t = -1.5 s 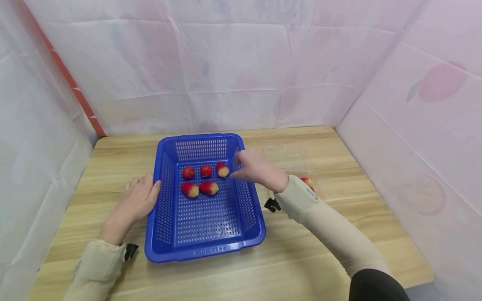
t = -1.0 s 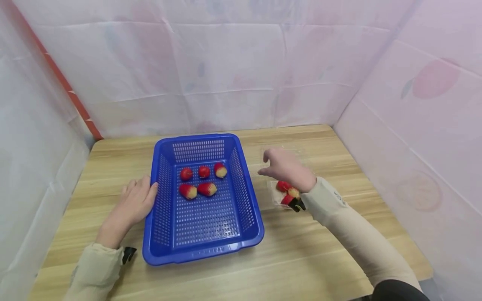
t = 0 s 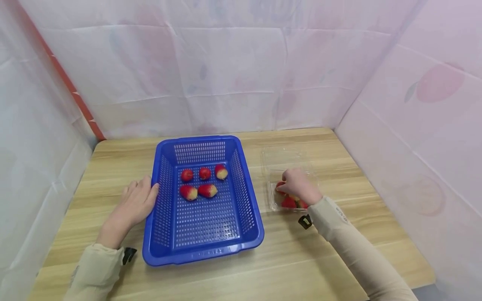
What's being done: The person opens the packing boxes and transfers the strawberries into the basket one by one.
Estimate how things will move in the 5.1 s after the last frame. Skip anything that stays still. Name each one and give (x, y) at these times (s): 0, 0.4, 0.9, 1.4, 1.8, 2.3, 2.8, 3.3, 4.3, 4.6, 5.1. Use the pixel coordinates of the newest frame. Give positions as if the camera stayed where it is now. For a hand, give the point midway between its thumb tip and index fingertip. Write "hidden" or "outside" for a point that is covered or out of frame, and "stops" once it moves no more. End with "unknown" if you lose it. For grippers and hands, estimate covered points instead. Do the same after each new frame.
small round red fruit: (280, 186) (277, 186) (278, 187) (277, 183) (273, 178) (261, 171) (243, 169) (229, 170) (221, 179) (220, 183) hidden
right hand: (290, 190) (287, 191) (288, 190) (285, 187) (281, 180) (267, 172) (247, 172) (235, 175) (230, 184) stops

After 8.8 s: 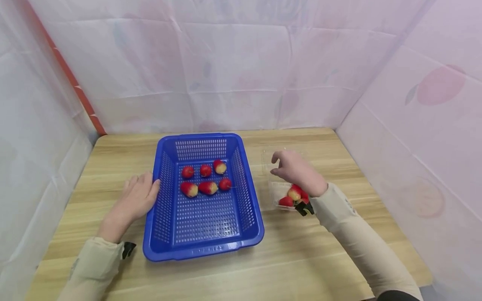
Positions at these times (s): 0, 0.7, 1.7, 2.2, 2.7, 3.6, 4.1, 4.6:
red strawberry with pale top: (294, 193) (294, 193) (289, 189) (288, 189) (287, 190) (286, 188) (284, 185) (279, 178)
right hand: (282, 169) (300, 176) (297, 195) (296, 193) (296, 195) (295, 192) (293, 188) (288, 182)

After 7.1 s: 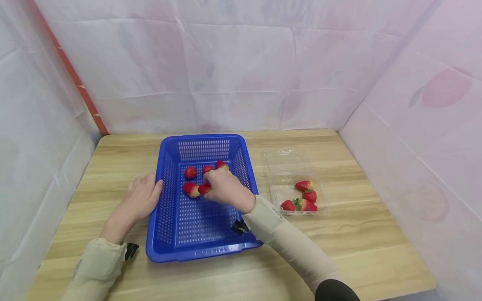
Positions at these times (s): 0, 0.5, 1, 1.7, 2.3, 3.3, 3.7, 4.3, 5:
red strawberry with pale top: (205, 189) (198, 195) (195, 203) stops
right hand: (212, 194) (205, 199) (203, 206) (199, 208) (196, 210) (195, 211) (195, 206) (195, 205) (226, 190)

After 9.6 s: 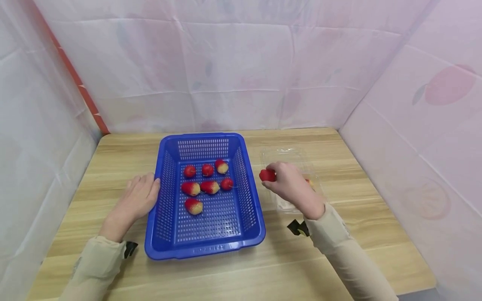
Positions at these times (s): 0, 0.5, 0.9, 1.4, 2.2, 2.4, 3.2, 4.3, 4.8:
red strawberry with green leaves: (267, 175) (254, 173) (243, 172) (231, 175) (222, 179) (220, 180) (211, 193) (209, 203) hidden
right hand: (274, 180) (259, 177) (246, 176) (235, 180) (227, 185) (226, 186) (217, 197) (216, 202) (216, 202)

